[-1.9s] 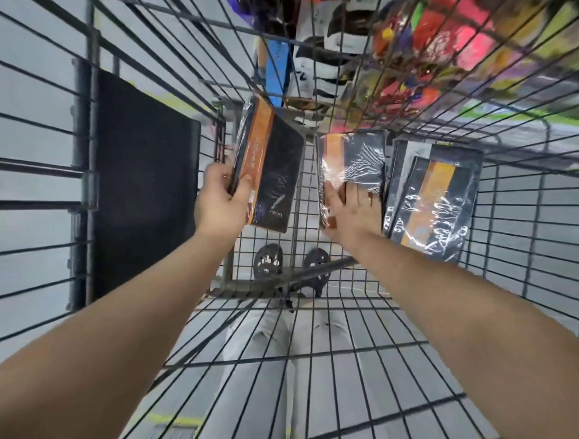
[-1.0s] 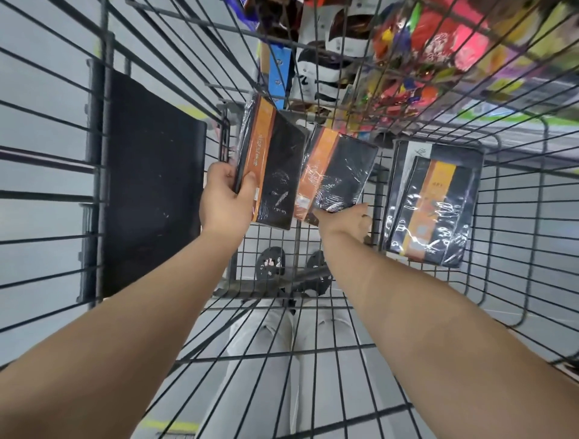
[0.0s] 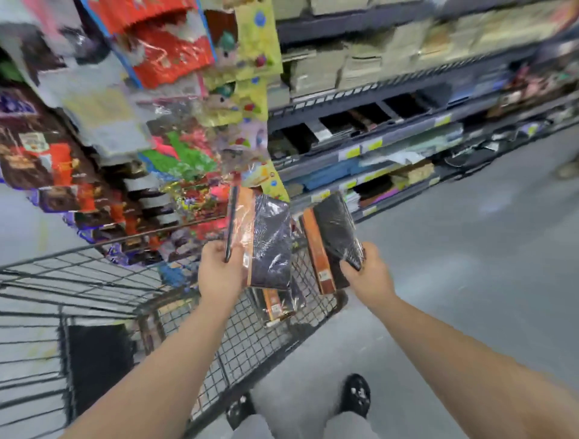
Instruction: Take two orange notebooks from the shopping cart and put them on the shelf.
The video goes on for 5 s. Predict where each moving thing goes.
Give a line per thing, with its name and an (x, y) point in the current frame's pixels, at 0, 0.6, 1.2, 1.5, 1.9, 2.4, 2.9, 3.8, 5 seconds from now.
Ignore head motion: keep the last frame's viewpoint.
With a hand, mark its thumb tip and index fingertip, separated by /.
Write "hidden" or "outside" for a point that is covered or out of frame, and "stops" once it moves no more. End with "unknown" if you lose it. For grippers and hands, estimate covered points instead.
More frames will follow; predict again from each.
black notebook with orange edge band and feather logo: (260, 240) (381, 211) (373, 173) (373, 167) (376, 163) (379, 160) (395, 141) (388, 118) (379, 117)
black notebook with orange edge band and feather logo: (331, 242) (467, 202) (431, 139) (402, 121) (381, 118) (382, 115) (382, 115) hidden hidden
left hand: (238, 243)/(230, 248) (370, 205)/(362, 221) (363, 165)/(354, 177) (362, 163)/(358, 168) (364, 165)/(360, 170) (368, 162)/(364, 169) (380, 145)/(381, 149) (368, 154)/(353, 136) (385, 180)/(363, 165)
right hand: (343, 261)/(355, 254) (471, 215)/(480, 215) (436, 147)/(441, 148) (409, 127)/(410, 129) (388, 127)/(385, 134) (381, 121)/(378, 130) (406, 138)/(403, 144) (397, 129)/(402, 128) (391, 157)/(378, 149)

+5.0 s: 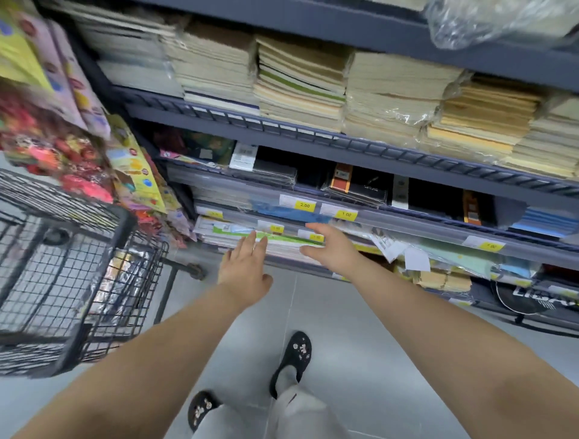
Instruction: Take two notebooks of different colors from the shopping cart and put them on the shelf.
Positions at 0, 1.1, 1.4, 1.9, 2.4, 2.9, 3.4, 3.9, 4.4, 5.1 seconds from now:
black notebook with yellow-orange center band: (118, 279) (118, 279) (118, 279) (118, 279) (114, 283) (123, 286) (55, 261) outside (54, 224) (252, 274)
black notebook with white band: hidden (105, 270) (105, 270) (105, 270) (108, 263) (127, 273) (110, 272) (20, 270) (85, 323) (313, 377)
left hand: (268, 271)/(262, 232) outside outside outside (77, 282)/(79, 268) (86, 291)/(77, 293) (23, 266)/(3, 269) outside outside (214, 300)/(201, 299)
right hand: (299, 247)/(305, 225) outside outside (40, 262)/(71, 231) (63, 272)/(103, 268) (96, 300)/(128, 295) (90, 294)/(116, 296) (8, 280)/(28, 288) (67, 349)/(95, 365) (321, 393)/(334, 409)

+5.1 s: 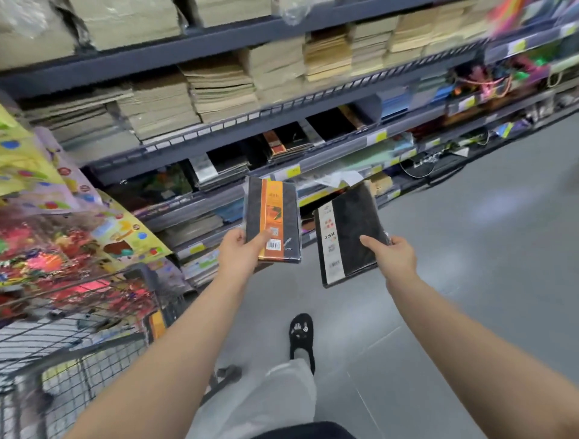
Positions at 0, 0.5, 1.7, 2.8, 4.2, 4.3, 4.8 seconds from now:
black notebook with yellow-orange center band: (273, 220) (305, 165) (329, 154) (392, 129) (370, 110) stops
black notebook with white band: (351, 234) (359, 174) (333, 135) (329, 128) stops
left hand: (270, 229)/(263, 234) (304, 169)/(297, 180) (327, 167)/(321, 176) (379, 142)/(380, 154) (357, 174)/(334, 164) (359, 181)/(336, 171) (376, 281)/(342, 265)
right hand: (361, 235)/(373, 243) (370, 163)/(380, 180) (337, 141)/(334, 148) (395, 145)/(393, 151) (369, 142)/(371, 145) (370, 154)/(367, 154) (396, 233)/(370, 207)

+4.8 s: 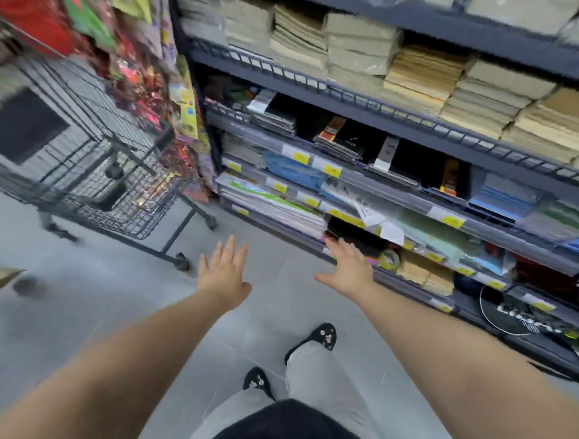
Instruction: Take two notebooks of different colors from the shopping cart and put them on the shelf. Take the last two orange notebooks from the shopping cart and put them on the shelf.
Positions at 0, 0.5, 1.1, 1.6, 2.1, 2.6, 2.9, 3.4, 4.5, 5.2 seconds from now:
black notebook with yellow-orange center band: (156, 192) (156, 192) (156, 192) (156, 192) (156, 192) (156, 192) (156, 192) (150, 182) (68, 100) (136, 196)
black notebook with yellow-orange center band: hidden hidden hidden hidden hidden (147, 166) (147, 166) (158, 176) (93, 130) (127, 243)
left hand: (249, 279)/(244, 241) (136, 283)/(117, 244) (15, 189)/outside outside (34, 144)/(49, 120) (101, 169)/(124, 156) (140, 187)/(143, 183) (141, 188)/(136, 186) (63, 105)/(46, 98) (119, 204)/(124, 201)
right hand: (314, 275)/(326, 237) (186, 250)/(171, 208) (88, 171)/(91, 134) (26, 159)/(46, 129) (77, 147)/(104, 128) (109, 164)/(135, 154) (132, 179)/(154, 174) (139, 190)/(161, 191) (91, 138)/(99, 145) (126, 260)/(116, 269)

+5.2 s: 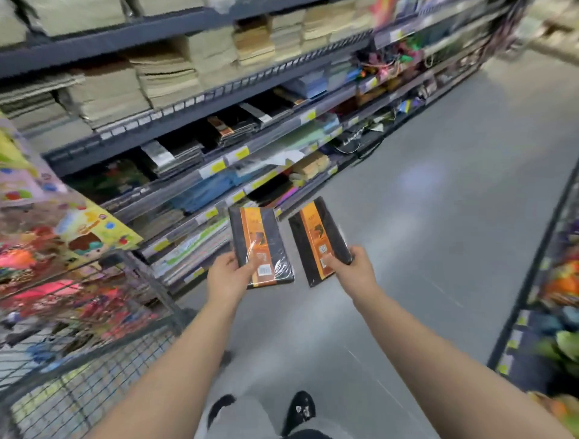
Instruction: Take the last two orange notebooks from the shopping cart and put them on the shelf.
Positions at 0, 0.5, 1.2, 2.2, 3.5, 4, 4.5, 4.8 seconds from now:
black notebook with yellow-orange center band: (260, 245) (303, 186) (326, 125) (298, 121) (298, 97) (295, 95) stops
black notebook with yellow-orange center band: (319, 241) (352, 185) (365, 112) (299, 95) hidden hidden hidden hidden
left hand: (266, 257)/(257, 259) (310, 189)/(300, 195) (332, 126)/(327, 128) (303, 121)/(297, 128) (311, 109)/(297, 108) (313, 123)/(300, 105) (309, 125)/(298, 105) (312, 119)/(296, 104)
right hand: (323, 256)/(337, 254) (355, 196)/(365, 194) (368, 119)/(375, 117) (305, 105)/(305, 110) (310, 98)/(312, 107) (315, 122)/(309, 101) stops

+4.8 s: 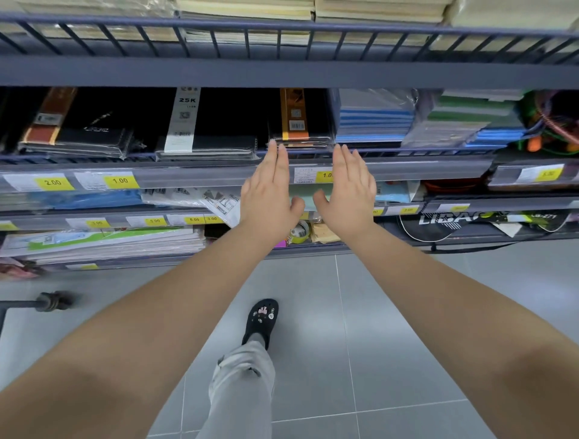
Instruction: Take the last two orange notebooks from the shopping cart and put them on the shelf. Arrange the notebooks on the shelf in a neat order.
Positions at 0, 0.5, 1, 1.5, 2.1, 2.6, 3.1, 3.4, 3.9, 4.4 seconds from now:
left hand: (299, 195)/(281, 145) (300, 167)/(267, 130) (293, 165)/(274, 144) (283, 175)/(274, 133) (241, 208)/(226, 160) (217, 210)/(198, 155) (205, 191)/(187, 140) (203, 196)/(179, 145) (114, 253)/(71, 195) (84, 199)/(50, 134)
right hand: (321, 190)/(338, 146) (319, 174)/(337, 138) (325, 171)/(333, 136) (327, 175)/(323, 129) (285, 202)/(281, 152) (245, 202)/(239, 152) (243, 189)/(246, 146) (238, 187)/(249, 141) (163, 236)/(154, 173) (125, 205)/(121, 146)

